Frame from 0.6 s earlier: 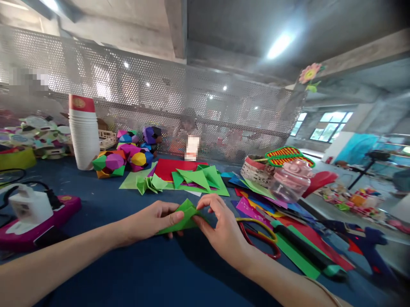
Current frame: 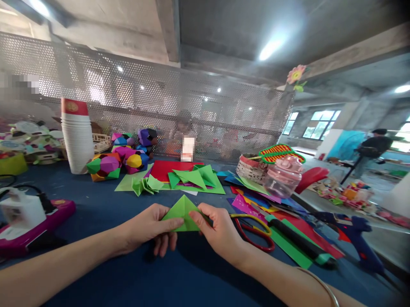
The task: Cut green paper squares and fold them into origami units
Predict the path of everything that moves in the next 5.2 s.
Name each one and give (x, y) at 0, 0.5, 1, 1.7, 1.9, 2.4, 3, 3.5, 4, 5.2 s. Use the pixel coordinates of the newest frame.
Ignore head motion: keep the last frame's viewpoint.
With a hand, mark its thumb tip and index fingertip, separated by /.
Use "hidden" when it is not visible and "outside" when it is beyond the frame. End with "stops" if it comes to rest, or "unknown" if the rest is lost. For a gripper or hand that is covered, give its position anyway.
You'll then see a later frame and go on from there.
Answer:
light green paper square: (184, 215) (185, 215) (185, 220) (196, 202) (191, 207) (177, 207) (176, 200) (183, 196) (174, 209) (174, 237)
left hand: (188, 218)/(182, 234) (188, 234)/(174, 247) (184, 240)/(178, 250) (167, 205)/(157, 213) (171, 198)/(167, 204) (177, 221)/(162, 234) (171, 213)/(161, 225) (168, 208)/(158, 218) (171, 196)/(167, 211) (168, 229)/(179, 212)
right hand: (189, 213)/(203, 228) (182, 234)/(188, 235) (183, 242)/(185, 243) (196, 213)/(203, 220) (192, 218)/(200, 225) (187, 222)/(197, 228) (196, 210)/(203, 217) (202, 204)/(206, 212) (198, 211)/(200, 217) (191, 245)/(194, 251)

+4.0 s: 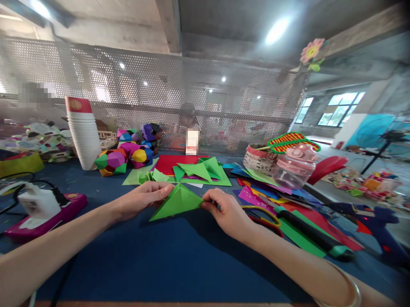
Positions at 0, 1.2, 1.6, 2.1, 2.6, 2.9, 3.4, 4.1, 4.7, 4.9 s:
light green paper square: (179, 201) (180, 226) (187, 231) (187, 231) (186, 237) (186, 234) (185, 234) (185, 236) stops
left hand: (175, 188)/(172, 202) (174, 220)/(184, 203) (172, 280)/(194, 230) (169, 237)/(173, 231) (171, 231)/(178, 216) (172, 232)/(172, 239) (170, 227)/(167, 238) (172, 232)/(165, 238) (174, 224)/(166, 240) (172, 225)/(166, 240)
right hand: (203, 203)/(205, 208) (196, 235)/(200, 241) (199, 240)/(198, 247) (197, 230)/(200, 230) (197, 237)/(201, 230) (196, 232)/(200, 231) (192, 226)/(198, 233) (194, 229)/(202, 235) (195, 222)/(202, 235) (195, 223)/(203, 238)

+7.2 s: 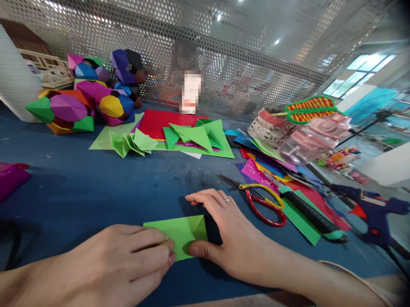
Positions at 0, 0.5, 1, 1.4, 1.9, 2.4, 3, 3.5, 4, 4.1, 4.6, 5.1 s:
scissors with red and yellow handles: (257, 198) (257, 198) (257, 198) (257, 198) (256, 200) (159, 268) (228, 247) (227, 246) (145, 270) (126, 275) (160, 257) (243, 231)
right hand: (187, 248)/(186, 201) (193, 245)/(190, 201) (209, 229)/(203, 205) (264, 203)/(253, 191) (257, 204)/(247, 185) (151, 243)/(163, 232) (202, 231)/(210, 219) (207, 225)/(211, 219) (140, 245)/(147, 241) (128, 246)/(135, 245) (155, 236)/(160, 226) (224, 217)/(226, 210)

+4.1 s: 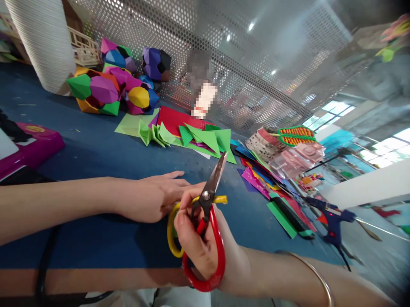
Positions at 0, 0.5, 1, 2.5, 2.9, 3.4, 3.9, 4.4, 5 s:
light green paper square: (195, 222) (195, 222) (195, 222) (196, 190) (199, 184) (199, 186) (193, 179) (194, 180) (193, 184)
scissors with red and yellow handles: (201, 221) (212, 218) (257, 213) (259, 200) stops
left hand: (175, 209)/(213, 197) (174, 204)/(204, 208) (184, 205)/(215, 207) (203, 199)/(208, 172) (210, 197)/(212, 167) (203, 196)/(210, 166) (192, 175)/(198, 160) (197, 185)/(201, 174) (194, 189)/(198, 179)
right hand: (177, 212)/(181, 213) (191, 211)/(195, 204) (238, 205)/(238, 201) (215, 185)/(224, 162) (205, 190)/(216, 160) (208, 192)/(211, 161) (209, 182)/(200, 171) (212, 180)/(211, 164) (195, 217)/(200, 180)

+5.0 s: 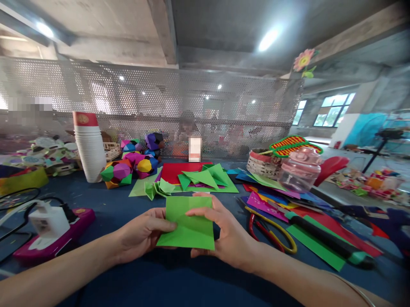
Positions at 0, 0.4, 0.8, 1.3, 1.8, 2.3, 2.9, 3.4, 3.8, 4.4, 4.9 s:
light green paper square: (187, 223) (191, 214) (189, 216) (187, 221) (187, 221) (186, 222) (187, 232) (187, 250) (186, 251) (188, 257) (192, 249)
left hand: (182, 226)/(189, 217) (178, 220)/(190, 204) (187, 223)/(188, 214) (187, 226)/(187, 218) (187, 227)/(186, 219) (187, 226)/(185, 223) (187, 222)/(182, 233) (178, 234)/(171, 245) (177, 238)/(171, 248) (173, 249)/(197, 257) (183, 266)/(190, 267)
right hand: (189, 255)/(188, 217) (199, 211)/(200, 216) (196, 216)/(205, 200) (195, 212)/(195, 224) (195, 213)/(194, 225) (194, 215)/(196, 229) (194, 218)/(201, 221) (196, 235)/(200, 235) (199, 238)/(201, 239) (198, 238)/(201, 239) (192, 256)/(192, 227)

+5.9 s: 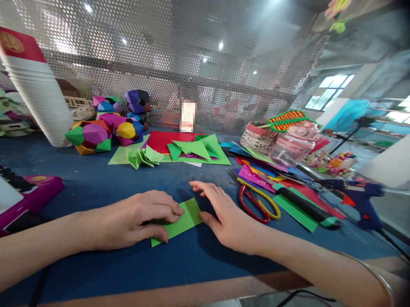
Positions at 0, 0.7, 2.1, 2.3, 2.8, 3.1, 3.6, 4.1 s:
scissors with red and yellow handles: (254, 195) (254, 195) (187, 199) (203, 198) (208, 193) (196, 198) (118, 219) (162, 206)
left hand: (169, 233)/(179, 230) (157, 244)/(180, 225) (162, 215)/(184, 177) (164, 214)/(186, 178) (163, 215)/(185, 178) (164, 216)/(184, 174) unknown
right hand: (203, 214)/(190, 186) (230, 197)/(218, 189) (185, 208)/(187, 196) (199, 203)/(199, 193) (203, 197)/(205, 188) (192, 190)/(198, 192) (136, 212)/(147, 214) (166, 189)/(165, 197)

